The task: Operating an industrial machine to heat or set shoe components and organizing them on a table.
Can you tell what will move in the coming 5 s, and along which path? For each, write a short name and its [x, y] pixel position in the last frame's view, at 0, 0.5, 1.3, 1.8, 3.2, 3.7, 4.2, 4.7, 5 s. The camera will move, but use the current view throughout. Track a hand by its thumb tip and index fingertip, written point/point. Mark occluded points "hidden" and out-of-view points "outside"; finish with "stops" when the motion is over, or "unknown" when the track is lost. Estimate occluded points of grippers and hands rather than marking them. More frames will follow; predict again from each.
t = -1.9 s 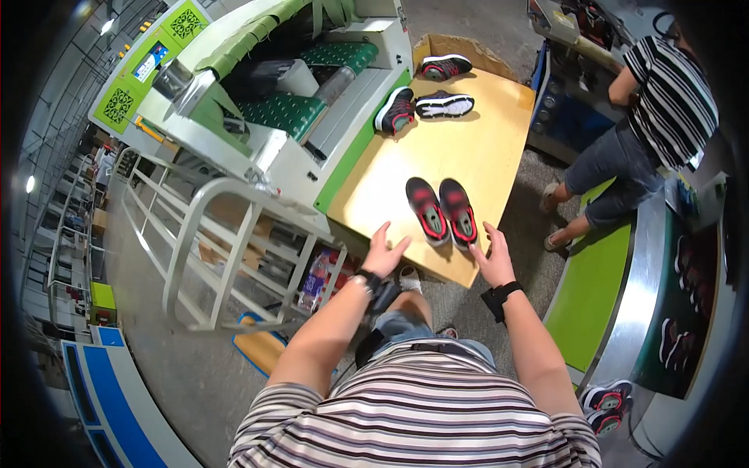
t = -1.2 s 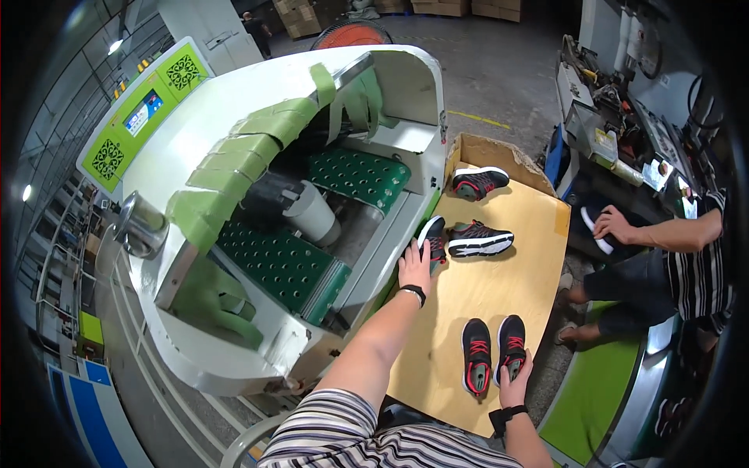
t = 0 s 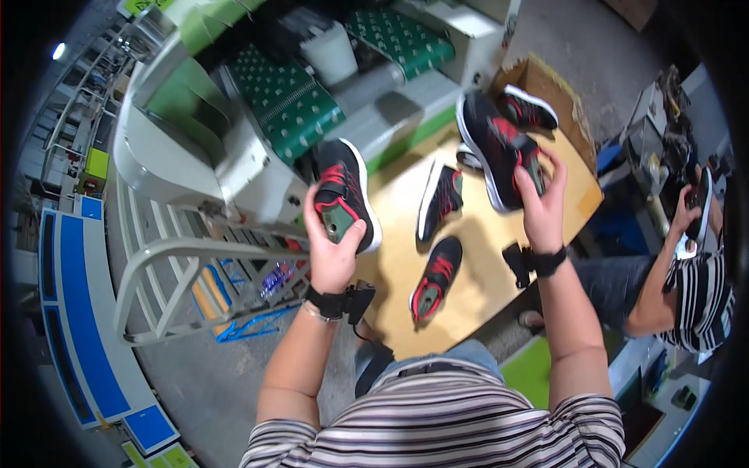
black and red sneaker: [501, 150] outside outside outside outside outside outside hidden hidden
black and red sneaker: [343, 194] [271, 88] [271, 88] [271, 88] [271, 88] [271, 88] [271, 88] hidden hidden
black and red sneaker: [440, 200] [440, 200] [347, 262] [404, 289] [284, 91] [280, 78] stops
black and red sneaker: [470, 157] [470, 157] [516, 269] [515, 270] [388, 37] [374, 25] stops
black and red sneaker: [529, 109] [529, 109] [529, 109] [529, 109] [529, 109] [529, 109] [533, 111] [434, 212] [434, 212]
black and red sneaker: hidden hidden hidden [506, 182] [506, 182] [436, 216] [384, 233] [374, 243] [386, 274]
left hand: [360, 222]/[316, 186] [340, 130]/[284, 100] [314, 224]/[315, 230] [399, 273]/[382, 262] [312, 101]/[268, 78] [409, 247]/[384, 206] [392, 272]/[364, 243] [384, 270]/[357, 244] [405, 305]/[371, 272]
right hand: [519, 170]/[540, 148] [434, 87]/[445, 49] [527, 273]/[535, 257] [506, 283]/[531, 258] [397, 73]/[391, 19] [452, 224]/[432, 188] [549, 129]/[566, 123] [450, 171]/[450, 142] [452, 321]/[462, 273]

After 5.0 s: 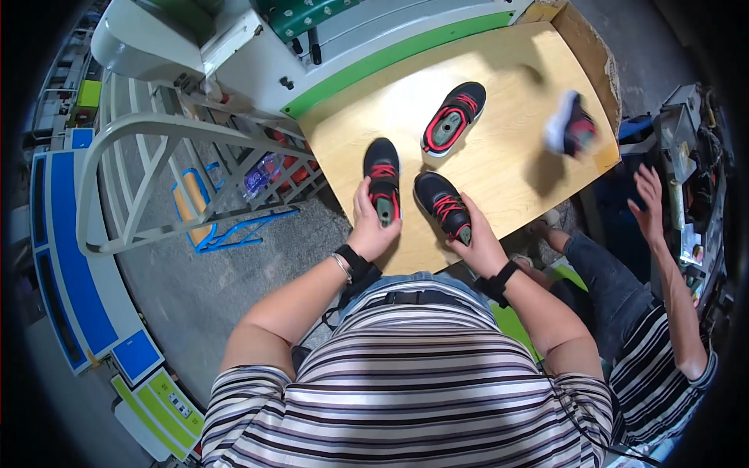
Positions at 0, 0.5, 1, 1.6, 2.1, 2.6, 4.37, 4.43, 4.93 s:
black and red sneaker: [444, 207] [500, 76] outside stops
black and red sneaker: [453, 118] [453, 118] [453, 118] [429, 133] [370, 193] [312, 2] outside stops
black and red sneaker: [382, 179] [329, 47] outside outside outside outside outside outside hidden
black and red sneaker: [571, 124] [571, 124] [571, 124] [481, 143] [445, 217] [452, 208] [414, 118] [421, 119] [397, 173]
left hand: [397, 220]/[365, 178] [346, 96]/[296, 52] [388, 47]/outside [431, 172]/[413, 126] [349, 200]/[355, 162] [360, 19]/outside [392, 214]/[368, 161] [393, 212]/[371, 159] [372, 216]/[369, 154]
right hand: [447, 245]/[465, 194] [512, 116]/[542, 73] outside [469, 181]/[499, 145] [448, 251]/[466, 205] [454, 241]/[477, 197] [413, 152]/[440, 121] [411, 151]/[433, 124] [422, 263]/[443, 245]

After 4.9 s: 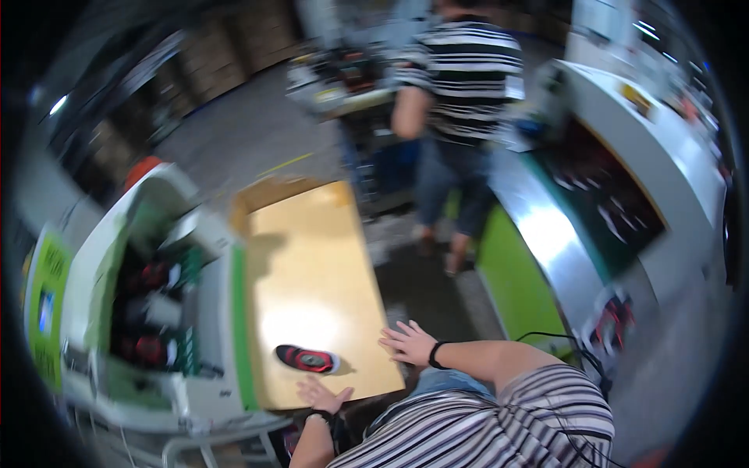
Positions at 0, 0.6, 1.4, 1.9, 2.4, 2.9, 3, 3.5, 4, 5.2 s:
left hand: [354, 389]/[306, 376] [334, 375]/[303, 361] [414, 459]/[394, 450] outside outside outside outside outside outside unknown
right hand: [398, 359]/[387, 340] [508, 438]/[510, 437] [527, 457]/[527, 452] [523, 418]/[524, 410] outside outside outside outside outside outside

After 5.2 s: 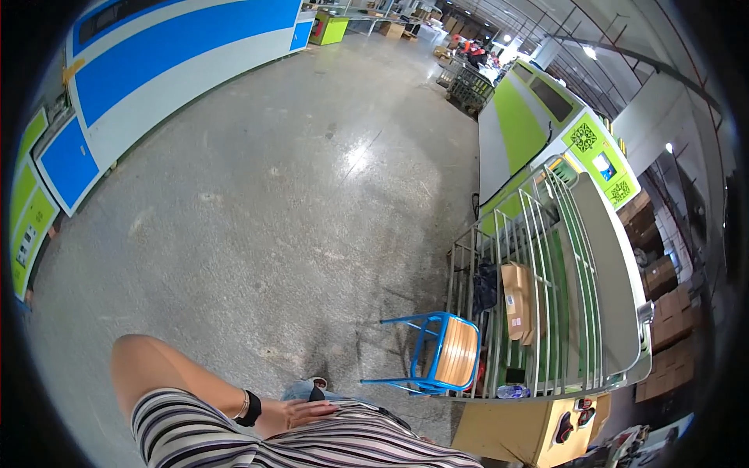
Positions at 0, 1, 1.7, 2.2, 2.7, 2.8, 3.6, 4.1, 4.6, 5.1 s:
left hand: [298, 441]/[332, 418] [291, 451]/[312, 421] [294, 450]/[304, 405] [298, 436]/[307, 408] [290, 450]/[307, 414] [291, 448]/[307, 410] [291, 449]/[304, 410] [289, 441]/[304, 409] [281, 424]/[290, 402] [285, 442]/[316, 416]
right hand: [408, 442]/[410, 441] [399, 421]/[401, 420] [396, 408]/[398, 409] [399, 413]/[401, 414] [469, 345]/[464, 337] [533, 386]/[526, 390] unknown

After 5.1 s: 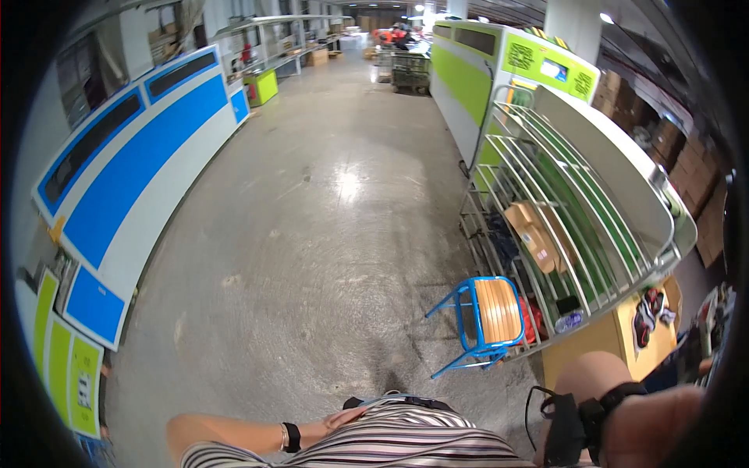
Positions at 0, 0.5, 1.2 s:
right hand: [620, 342]/[620, 336] [584, 331]/[581, 317] unknown

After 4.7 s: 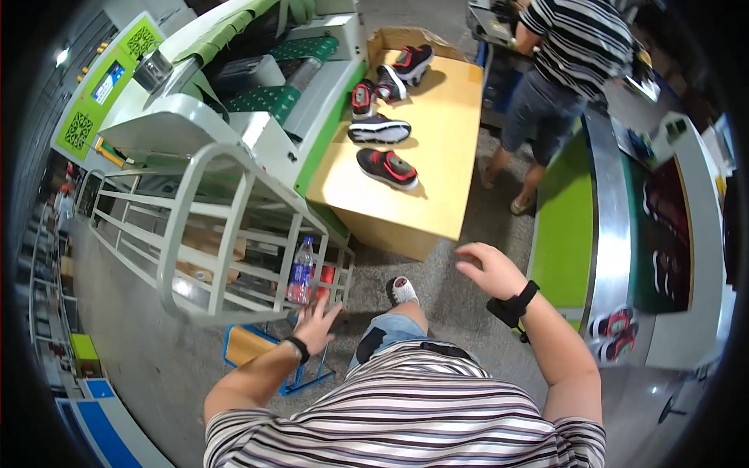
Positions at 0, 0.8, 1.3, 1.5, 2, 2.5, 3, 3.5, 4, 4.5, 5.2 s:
black and red sneaker: [387, 167] [373, 176] [354, 178] [354, 178] [354, 178] [354, 178] [354, 178] [351, 183] [280, 115] [256, 118] [245, 126]
black and red sneaker: [379, 130] [378, 132] [410, 146] [406, 152] [382, 152] [252, 92] [245, 82] stops
black and red sneaker: [412, 62] [412, 62] [412, 62] [412, 62] [401, 55] [292, 43] stops
black and red sneaker: hidden hidden [429, 10] [429, 10] [429, 10] [429, 10] [457, 67] [416, 116] [378, 85] [303, 53] [292, 64]
black and red sneaker: hidden hidden hidden hidden hidden hidden hidden hidden hidden [443, 39] [433, 59]
left hand: [331, 337]/[338, 304] [389, 193]/[357, 191] [436, 173]/[403, 154] [420, 173]/[392, 161] [392, 165]/[362, 170] [253, 96]/[232, 99] [364, 222]/[336, 217] [381, 187]/[343, 192] [305, 100]/[264, 109] [290, 98]/[244, 106] [406, 198]/[378, 188]
right hand: [462, 269]/[460, 255] [405, 146]/[390, 125] [449, 158]/[437, 145] [455, 102]/[465, 93] [396, 63]/[409, 52] [292, 51]/[290, 37] [465, 95]/[478, 78] [439, 139]/[426, 115] [394, 92]/[392, 73] [315, 53]/[318, 27] [437, 78]/[442, 62]

